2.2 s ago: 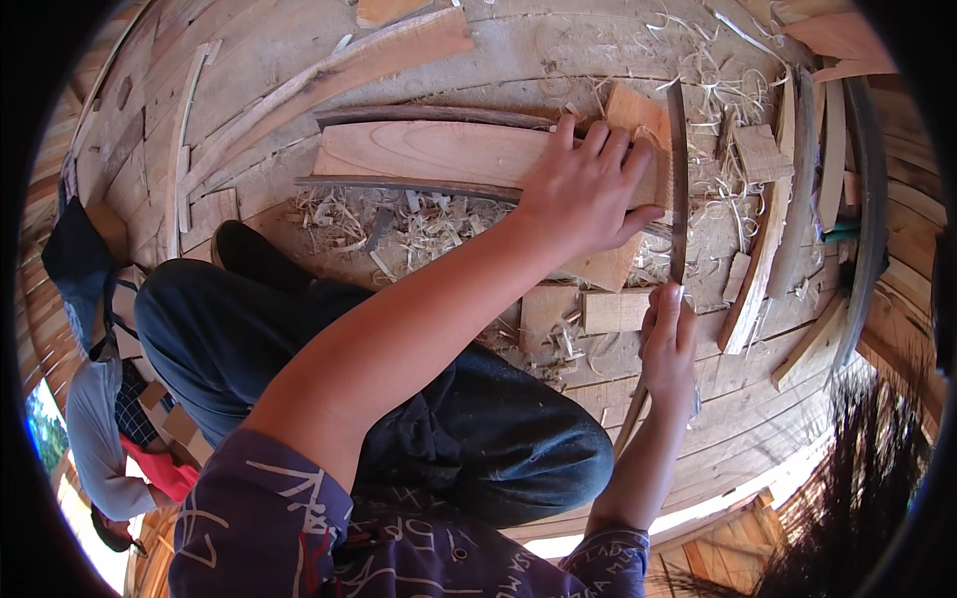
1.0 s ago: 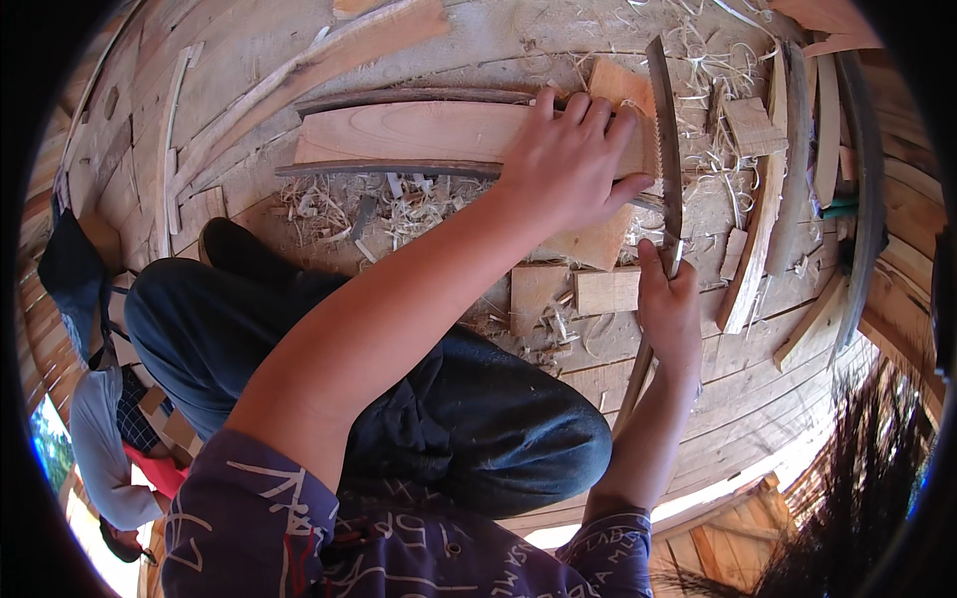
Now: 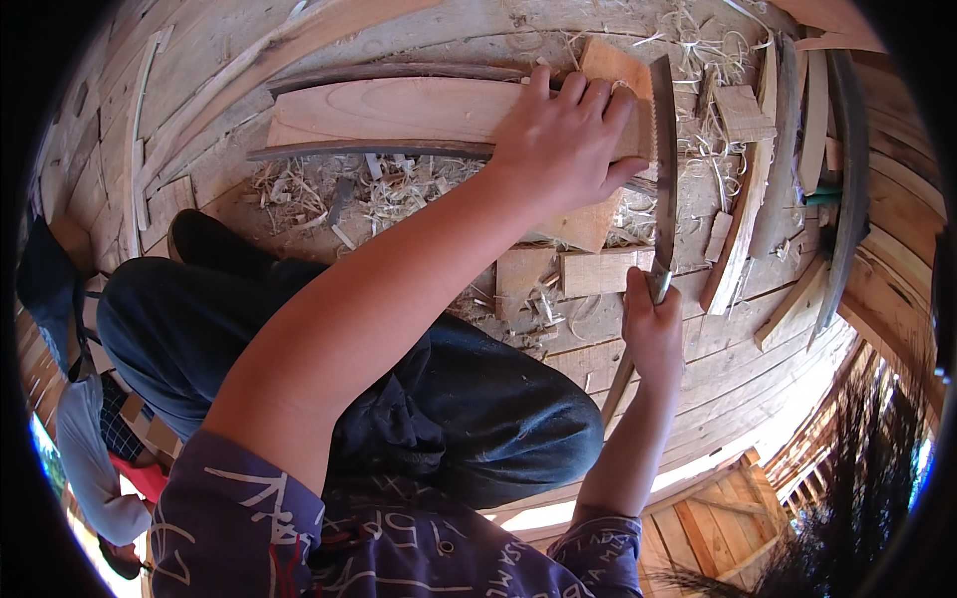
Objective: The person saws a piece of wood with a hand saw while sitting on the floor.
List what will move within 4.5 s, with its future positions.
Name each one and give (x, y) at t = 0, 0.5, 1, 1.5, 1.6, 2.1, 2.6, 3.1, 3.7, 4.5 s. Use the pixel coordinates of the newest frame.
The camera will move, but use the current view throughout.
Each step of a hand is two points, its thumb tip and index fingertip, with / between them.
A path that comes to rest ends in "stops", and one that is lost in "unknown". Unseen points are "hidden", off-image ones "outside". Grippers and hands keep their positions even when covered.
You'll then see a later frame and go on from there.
hand saw with long wooden handle: (664, 247) (657, 280) (653, 303) (658, 220) (655, 278) (660, 203) (662, 185) (658, 275) (635, 303) (659, 215)
right hand: (633, 264)/(631, 301) (625, 303)/(622, 337) (621, 313)/(617, 341) (630, 249)/(628, 284) (625, 292)/(622, 323) (631, 234)/(627, 268) (631, 219)/(629, 256) (626, 291)/(619, 322) (609, 317)/(605, 348) (626, 243)/(623, 275)

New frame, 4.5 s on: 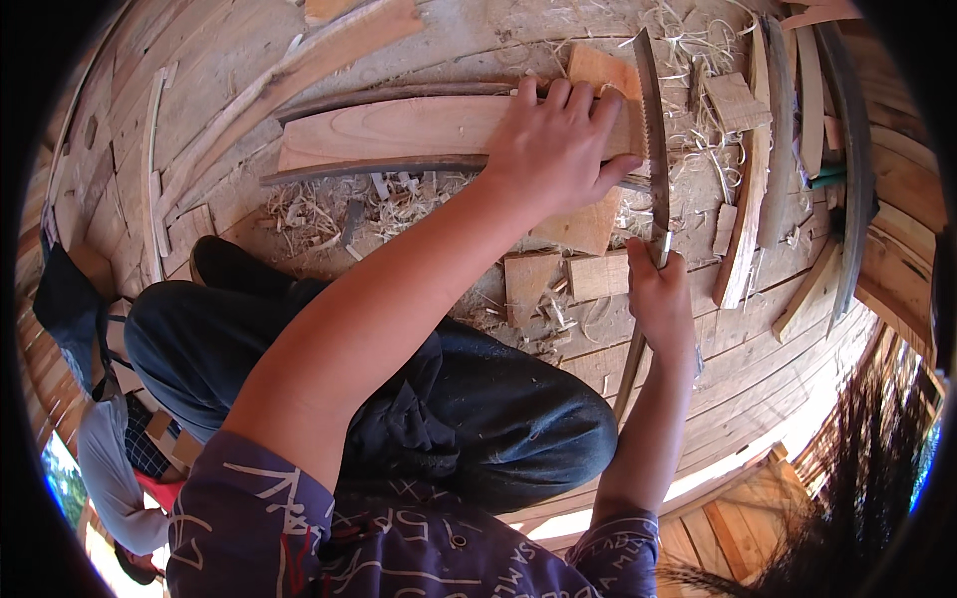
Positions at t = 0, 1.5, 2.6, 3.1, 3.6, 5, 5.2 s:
hand saw with long wooden handle: (661, 212) (662, 292) (670, 287) (671, 279) (670, 225) (673, 230) (673, 190)
right hand: (631, 242)/(630, 274) (635, 306)/(631, 336) (637, 302)/(632, 330) (633, 297)/(632, 321) (636, 251)/(634, 285) (638, 260)/(633, 284) (642, 227)/(637, 261)

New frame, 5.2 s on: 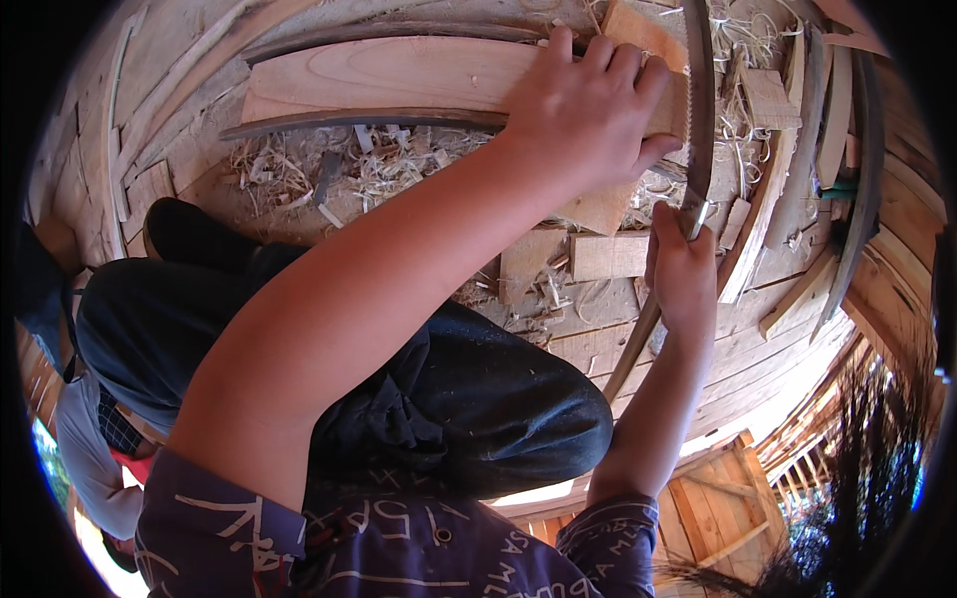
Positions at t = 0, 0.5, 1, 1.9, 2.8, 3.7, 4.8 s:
hand saw with long wooden handle: (698, 179) (703, 169) (704, 174) (693, 221) (702, 229) (701, 230) (695, 283)
left hand: (669, 135)/(645, 69) (661, 138)/(647, 69) (666, 138)/(648, 69) (665, 141)/(649, 64) (659, 158)/(660, 84) (667, 133)/(650, 65) (679, 132)/(650, 51)
right hand: (660, 213)/(648, 248) (661, 203)/(653, 241) (661, 212)/(652, 247) (654, 245)/(643, 278) (657, 244)/(647, 283) (659, 255)/(653, 291) (646, 297)/(636, 332)

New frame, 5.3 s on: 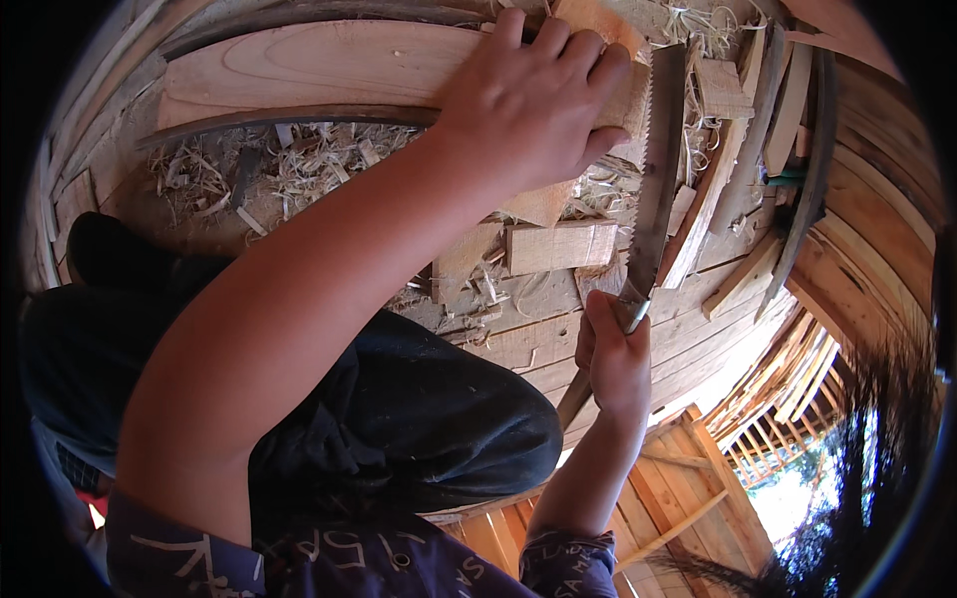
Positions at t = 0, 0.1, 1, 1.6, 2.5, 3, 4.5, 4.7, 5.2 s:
hand saw with long wooden handle: (643, 274) (648, 235) (646, 224) (624, 208) (627, 173) (644, 166) (631, 248) (645, 148) (655, 147)
left hand: (628, 125)/(609, 43) (621, 121)/(597, 46) (608, 146)/(611, 65) (605, 143)/(602, 58) (602, 118)/(601, 44) (615, 137)/(610, 49) (625, 126)/(615, 41) (619, 124)/(607, 46) (626, 125)/(613, 44)
right hand: (589, 288)/(590, 320) (598, 262)/(600, 293) (621, 234)/(593, 281) (592, 220)/(579, 264) (591, 201)/(579, 245) (599, 196)/(598, 235) (581, 263)/(578, 299) (603, 181)/(598, 220) (601, 173)/(602, 212)

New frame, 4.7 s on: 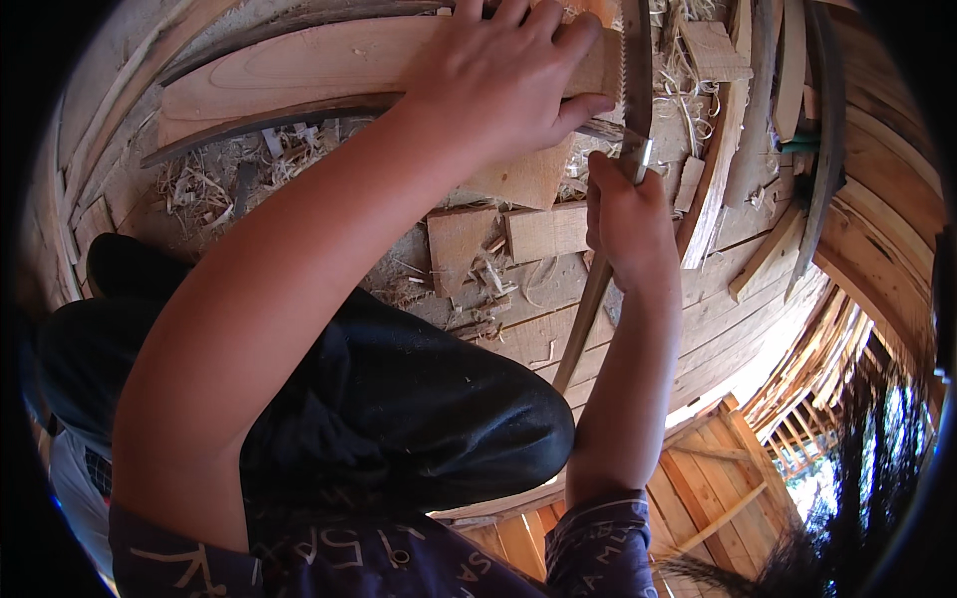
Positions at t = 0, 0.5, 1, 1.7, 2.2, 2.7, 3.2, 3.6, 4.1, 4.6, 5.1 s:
hand saw with long wooden handle: (639, 120) (649, 117) (643, 151) (641, 138) (641, 142) (631, 225) (632, 243) (652, 185) (635, 220) (645, 163) (642, 124)
wide pale wooden plank with bark edge: (381, 60) (383, 58) (377, 60) (385, 64) (384, 62) (377, 67) (382, 69) (384, 83) (380, 64) stops
left hand: (602, 95)/(578, 18) (610, 95)/(584, 15) (608, 89)/(580, 10) (608, 98)/(582, 19) (600, 99)/(586, 26) (597, 96)/(580, 22) (597, 100)/(578, 25) (596, 127)/(594, 47) (600, 103)/(589, 32) (616, 97)/(586, 16) (615, 96)/(592, 12)
right hand: (599, 159)/(598, 199) (597, 150)/(601, 191) (594, 186)/(597, 226) (595, 180)/(594, 221) (593, 179)/(595, 217) (583, 252)/(580, 286) (583, 267)/(578, 296) (595, 205)/(585, 242) (582, 246)/(576, 286) (598, 196)/(597, 231) (597, 161)/(597, 197)

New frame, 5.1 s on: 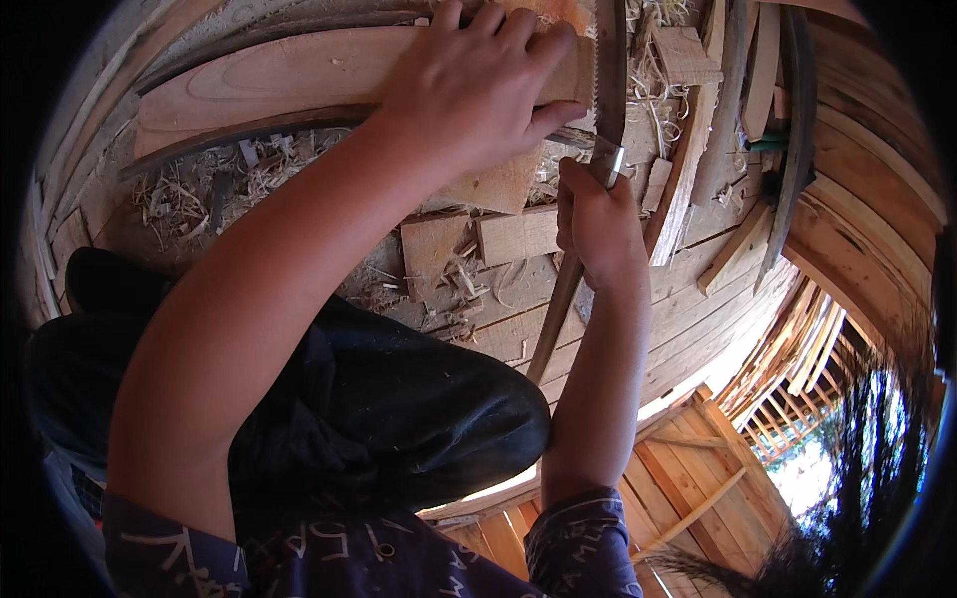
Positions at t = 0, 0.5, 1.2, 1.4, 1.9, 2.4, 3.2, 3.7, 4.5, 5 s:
hand saw with long wooden handle: (610, 127) (593, 239) (600, 241) (606, 155) (606, 268) (614, 148) (613, 164) (603, 238) (606, 196) (601, 231)
left hand: (584, 102)/(565, 19) (583, 104)/(550, 23) (578, 96)/(551, 19) (569, 96)/(549, 16) (577, 99)/(556, 17) (560, 110)/(557, 35) (570, 113)/(564, 36) (575, 97)/(557, 25) stops
right hand: (566, 164)/(566, 199) (556, 264)/(553, 299) (558, 270)/(554, 304) (564, 192)/(567, 225) (560, 290)/(559, 321) (575, 189)/(571, 229) (571, 200)/(565, 240) (556, 264)/(553, 303) (561, 225)/(559, 262) (559, 256)/(550, 287)

